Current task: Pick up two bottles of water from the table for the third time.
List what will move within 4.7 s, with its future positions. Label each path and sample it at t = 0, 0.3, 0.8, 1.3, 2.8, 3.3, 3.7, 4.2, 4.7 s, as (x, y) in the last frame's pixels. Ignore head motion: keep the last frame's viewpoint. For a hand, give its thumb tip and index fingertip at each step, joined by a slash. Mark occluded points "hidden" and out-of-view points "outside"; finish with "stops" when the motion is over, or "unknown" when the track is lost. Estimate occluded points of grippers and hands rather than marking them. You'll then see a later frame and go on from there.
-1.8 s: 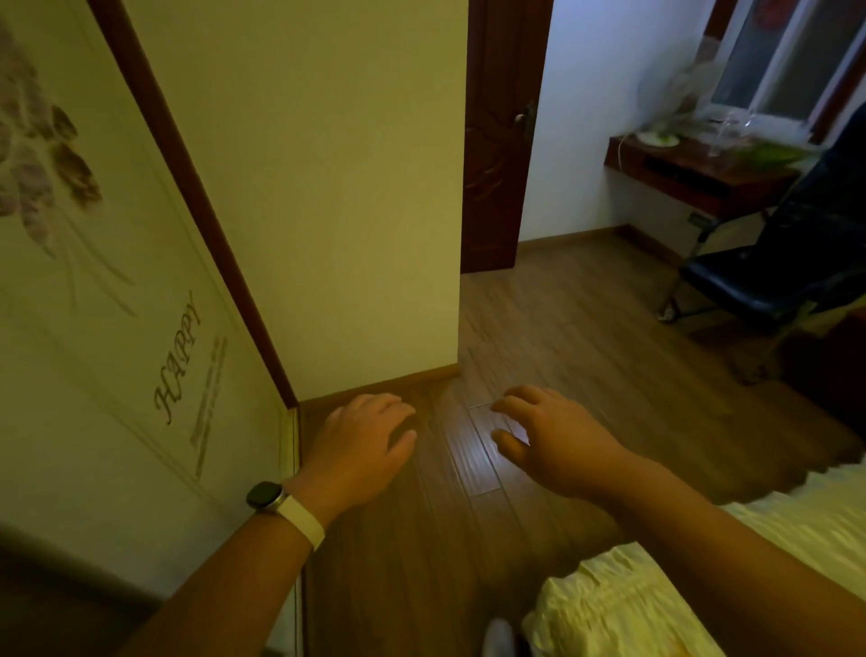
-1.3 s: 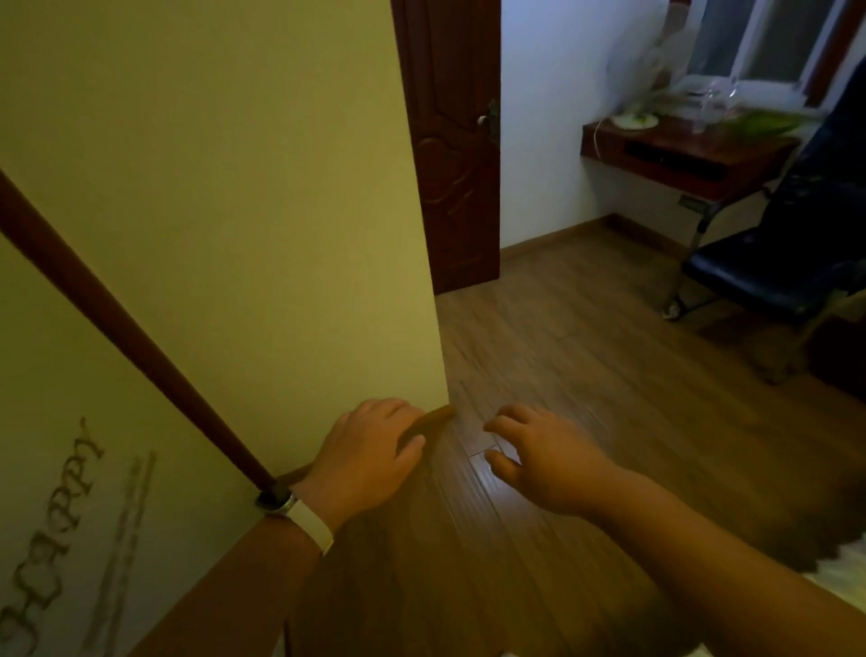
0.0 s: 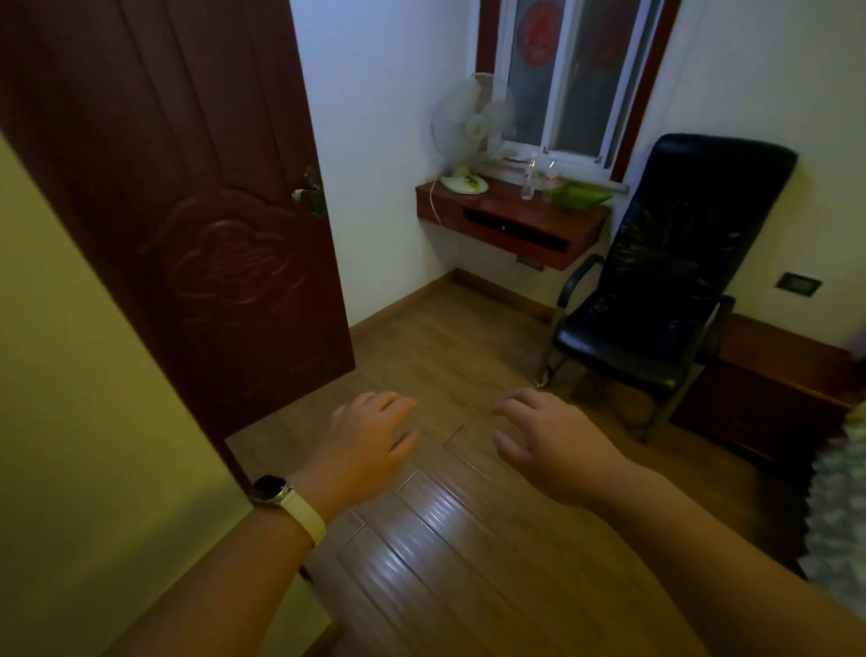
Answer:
left hand: (416, 428)/(418, 395) (440, 359)/(441, 336) (488, 263)/(487, 251) (494, 236)/(494, 228) (508, 156)/(509, 155) (516, 155)/(518, 155) (513, 159)/(515, 161) (520, 175)/(521, 177) (533, 181)/(534, 173)
right hand: (488, 436)/(483, 405) (502, 358)/(497, 342) (530, 263)/(525, 255) (532, 234)/(530, 231) (529, 159)/(529, 160) (533, 157)/(535, 159) (537, 154)/(537, 159) (544, 167)/(556, 170) (542, 176)/(553, 177)

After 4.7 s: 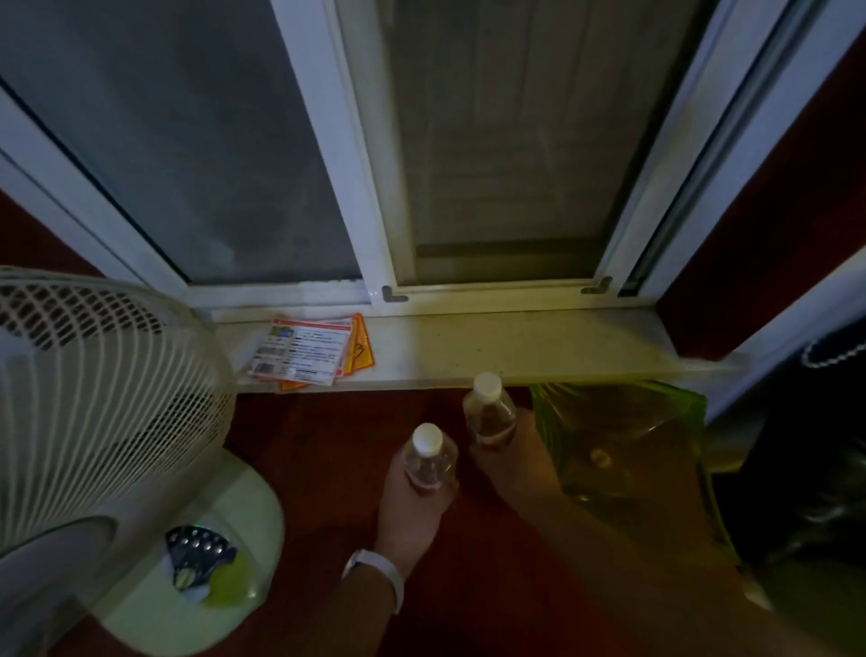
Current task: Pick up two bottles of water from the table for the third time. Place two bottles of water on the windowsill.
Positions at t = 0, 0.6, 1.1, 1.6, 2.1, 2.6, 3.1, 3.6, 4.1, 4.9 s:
clear water bottle with white cap: (429, 461) (403, 445) (396, 466) (461, 535) outside hidden hidden hidden hidden hidden
clear water bottle with white cap: (490, 415) (485, 392) (520, 448) (669, 615) outside hidden hidden hidden hidden hidden
left hand: (454, 489)/(437, 453) (436, 485)/(412, 450) (433, 517)/(402, 457) (475, 595)/(476, 549) outside unknown
right hand: (469, 451)/(501, 422) (466, 436)/(493, 394) (489, 484)/(535, 451) outside/(699, 620) outside unknown

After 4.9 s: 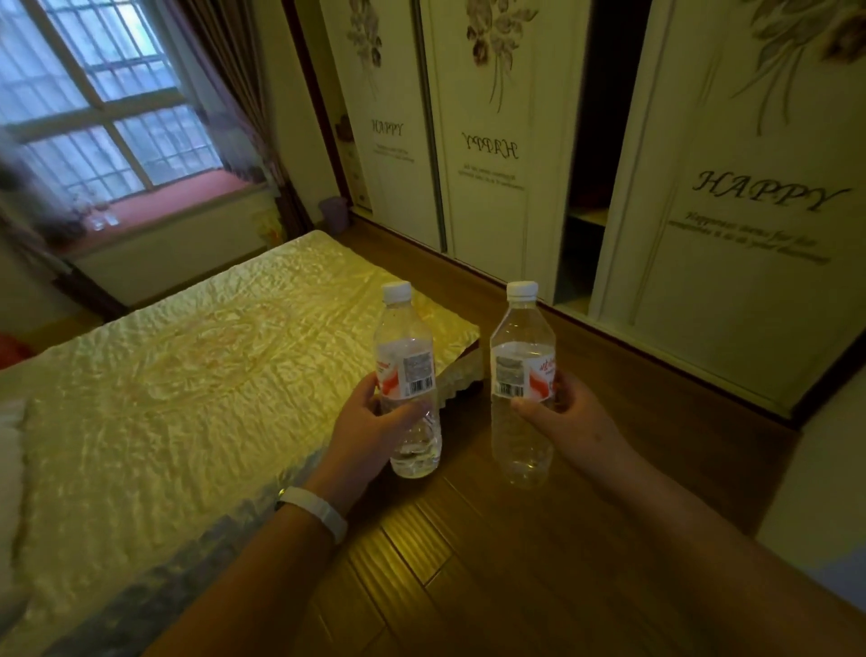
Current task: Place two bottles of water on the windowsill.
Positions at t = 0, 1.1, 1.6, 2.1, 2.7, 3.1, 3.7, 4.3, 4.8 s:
clear water bottle with white cap: (407, 381) (454, 213) (510, 169) (516, 148) (475, 129) (445, 124) (412, 110) (354, 119) (324, 117)
clear water bottle with white cap: (522, 383) (509, 214) (549, 175) (551, 149) (507, 122) (476, 116) (435, 110) (379, 116) (344, 105)
left hand: (426, 406)/(410, 377) (461, 224)/(459, 214) (517, 179)/(510, 170) (523, 154)/(517, 149) (483, 133)/(476, 130) (454, 127)/(445, 125) (420, 114)/(412, 109) (361, 122)/(355, 118) (331, 120)/(325, 118)
right hand: (516, 397)/(527, 371) (502, 216)/(516, 210) (544, 174)/(553, 173) (548, 150)/(554, 147) (505, 124)/(508, 122) (475, 117)/(475, 114) (436, 108)/(434, 110) (379, 116)/(378, 116) (344, 106)/(343, 106)

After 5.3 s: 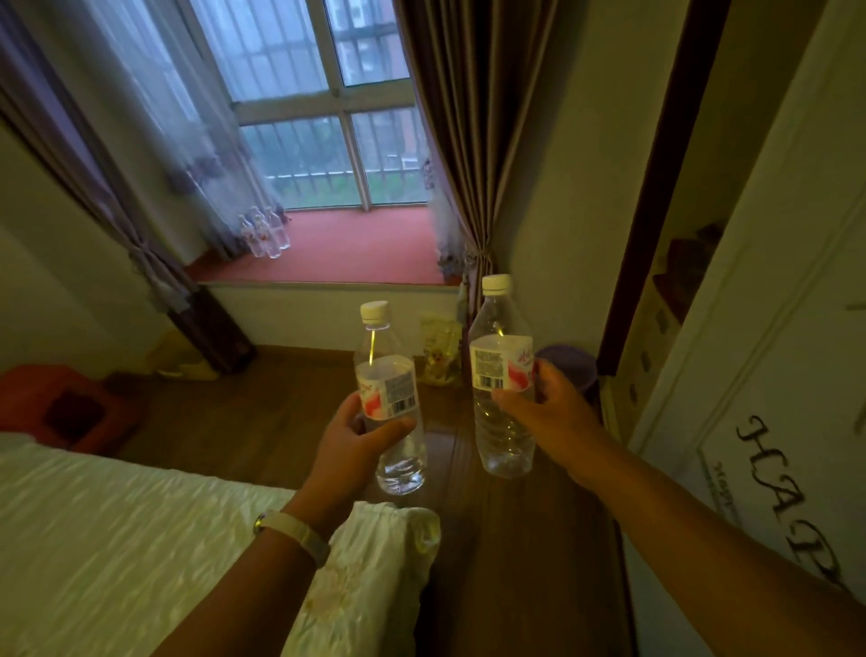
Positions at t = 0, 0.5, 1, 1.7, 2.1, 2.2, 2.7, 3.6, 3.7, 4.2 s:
clear water bottle with white cap: (390, 398) (398, 307) (362, 242) (294, 225) (272, 199) (263, 200) (211, 207) (180, 200) (182, 201) (201, 202)
clear water bottle with white cap: (502, 377) (475, 295) (415, 220) (340, 202) (312, 186) (303, 187) (248, 192) (213, 192) (213, 192) (225, 192)
left hand: (405, 427)/(392, 395) (412, 324)/(399, 303) (373, 252)/(364, 241) (308, 232)/(296, 226) (287, 204)/(274, 201) (278, 204)/(265, 202) (225, 210)/(215, 207) (189, 204)/(183, 200) (191, 203)/(185, 201) (208, 208)/(203, 199)
right hand: (494, 391)/(505, 364) (470, 307)/(479, 285) (410, 227)/(415, 213) (337, 203)/(339, 205) (313, 188)/(312, 188) (305, 189)/(304, 188) (249, 195)/(250, 193) (212, 195)/(214, 192) (212, 195)/(214, 192) (218, 194)/(226, 193)

